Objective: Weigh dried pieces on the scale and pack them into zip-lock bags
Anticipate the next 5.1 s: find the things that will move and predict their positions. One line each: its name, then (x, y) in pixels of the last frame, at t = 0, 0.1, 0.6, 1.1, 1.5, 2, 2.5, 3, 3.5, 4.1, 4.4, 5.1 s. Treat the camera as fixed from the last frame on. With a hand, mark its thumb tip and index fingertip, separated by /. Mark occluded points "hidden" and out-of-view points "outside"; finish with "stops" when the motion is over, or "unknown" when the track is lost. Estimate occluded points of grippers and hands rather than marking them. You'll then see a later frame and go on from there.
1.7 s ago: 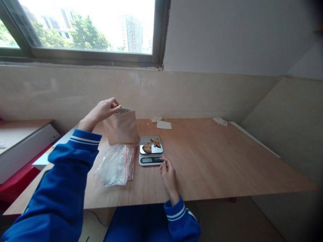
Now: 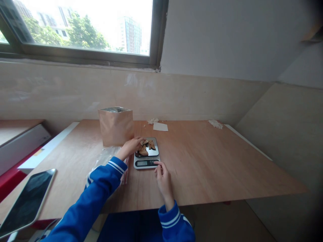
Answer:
clear zip-lock bag: (107, 157) (107, 157) (108, 165) (109, 162) (122, 167) (122, 164) (129, 160) (133, 161) (132, 163) (132, 163) (132, 164) (132, 170)
brown dried slice: (143, 151) (143, 151) (143, 151) (143, 151) (143, 151) (143, 151) (145, 152) (138, 156) hidden hidden hidden hidden
brown dried slices: (151, 145) (151, 145) (151, 145) (151, 145) (151, 145) (151, 145) (151, 145) (151, 145) (151, 145) (145, 151) hidden hidden
left hand: (140, 143)/(146, 141) (139, 143)/(146, 140) (120, 161)/(119, 162) (118, 168)/(118, 168) (108, 169)/(106, 174) (114, 160)/(113, 169) (121, 158)/(123, 166) (125, 160)/(129, 164) (123, 164)/(127, 160) (124, 165)/(128, 166) (120, 166)/(125, 170) (121, 166)/(126, 161)

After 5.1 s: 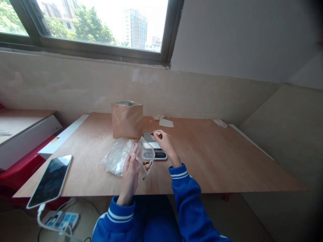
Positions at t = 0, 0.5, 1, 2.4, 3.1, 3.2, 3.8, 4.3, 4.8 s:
clear zip-lock bag: (144, 159) (146, 159) (151, 154) (158, 164) (157, 165) (157, 165) (158, 166) (156, 165) (155, 165)
tan dried slice: (154, 134) (145, 154) hidden hidden hidden hidden hidden hidden hidden
left hand: (135, 153)/(138, 150) (138, 153)/(139, 146) (142, 154)/(145, 153) (143, 156)/(144, 154) (143, 156)/(144, 155) (143, 156)/(143, 155) (144, 157)/(144, 157) stops
right hand: (155, 133)/(152, 133) (152, 138)/(151, 135) (155, 157)/(153, 151) (176, 156)/(171, 157) (176, 157)/(171, 158) (173, 157)/(171, 158) (173, 158)/(171, 157) (167, 158)/(165, 156) (167, 157)/(164, 156)

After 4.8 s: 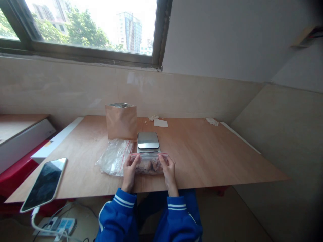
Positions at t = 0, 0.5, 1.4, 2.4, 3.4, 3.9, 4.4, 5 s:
clear zip-lock bag: (149, 164) (149, 165) (148, 163) (147, 163) (146, 161) (143, 163) (152, 165) (179, 155)
left hand: (139, 156)/(139, 155) (139, 157)/(139, 156) (141, 157)/(140, 155) (144, 157)/(142, 158) (135, 153)/(136, 156) (128, 153)/(128, 157) (137, 154)/(140, 157) (124, 150)/(128, 154)
right hand: (160, 156)/(158, 154) (158, 154)/(157, 155) (155, 152)/(155, 146) (148, 157)/(147, 159) (153, 156)/(151, 158) (158, 153)/(156, 158) (167, 149)/(165, 153) (179, 153)/(188, 150)

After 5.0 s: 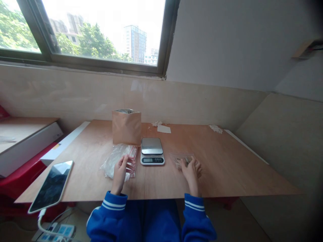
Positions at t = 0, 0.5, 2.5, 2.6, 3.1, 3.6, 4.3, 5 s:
brown paper pouch with red label: (127, 128) (127, 128) (128, 144) (129, 144) (129, 143) (129, 144) (129, 143) (127, 146)
clear zip-lock bag: (183, 162) (181, 148) stops
handful of pale dried slices: hidden hidden hidden hidden hidden hidden (130, 160) (155, 145)
left hand: (129, 155)/(132, 160) (124, 119)/(121, 108) (122, 152)/(122, 152) (122, 152)/(122, 151) (123, 152)/(123, 151) (123, 151)/(122, 151) (123, 152)/(122, 151) (118, 152)/(117, 150)
right hand: (183, 160)/(191, 157) (176, 150)/(181, 145) (128, 153)/(126, 150) (128, 153)/(126, 149) (127, 155)/(125, 152) (128, 156)/(126, 151) (132, 158)/(125, 157) (150, 145)/(151, 144)

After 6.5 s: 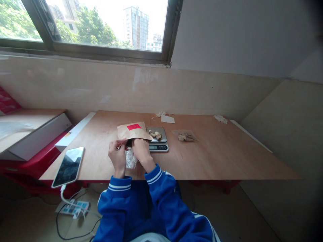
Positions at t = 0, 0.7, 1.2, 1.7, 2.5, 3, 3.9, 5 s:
brown paper pouch with red label: (133, 132) (133, 132) (133, 131) (132, 131) (132, 131) (133, 130) (127, 115) (127, 115)
round pale dried slice: hidden hidden hidden hidden hidden (134, 141) (157, 125) (160, 129)
left hand: (126, 140)/(125, 140) (128, 140)/(127, 141) (126, 139)/(125, 137) (125, 139)/(124, 137) (124, 139)/(124, 139) (125, 139)/(124, 138) (125, 124)/(116, 119) (128, 147)/(129, 145)
right hand: (134, 141)/(133, 139) (137, 142)/(134, 140) (161, 135)/(164, 126) (162, 129)/(161, 124) (130, 139)/(128, 137) (136, 144)/(133, 140) (158, 121)/(157, 124) (169, 133)/(167, 131)

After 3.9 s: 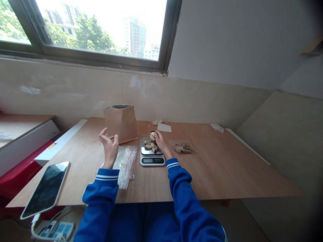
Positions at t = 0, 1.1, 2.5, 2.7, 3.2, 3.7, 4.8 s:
left hand: (117, 136)/(108, 129) (120, 160)/(122, 158) (120, 160)/(123, 159) (120, 161)/(123, 159) (120, 160)/(123, 159) (119, 162)/(122, 160) (129, 172)/(126, 177)
right hand: (154, 132)/(152, 134) (166, 144)/(163, 142) (166, 144)/(164, 139) (163, 145)/(162, 140) (170, 144)/(166, 143) (171, 144)/(167, 144) (163, 145)/(161, 144)

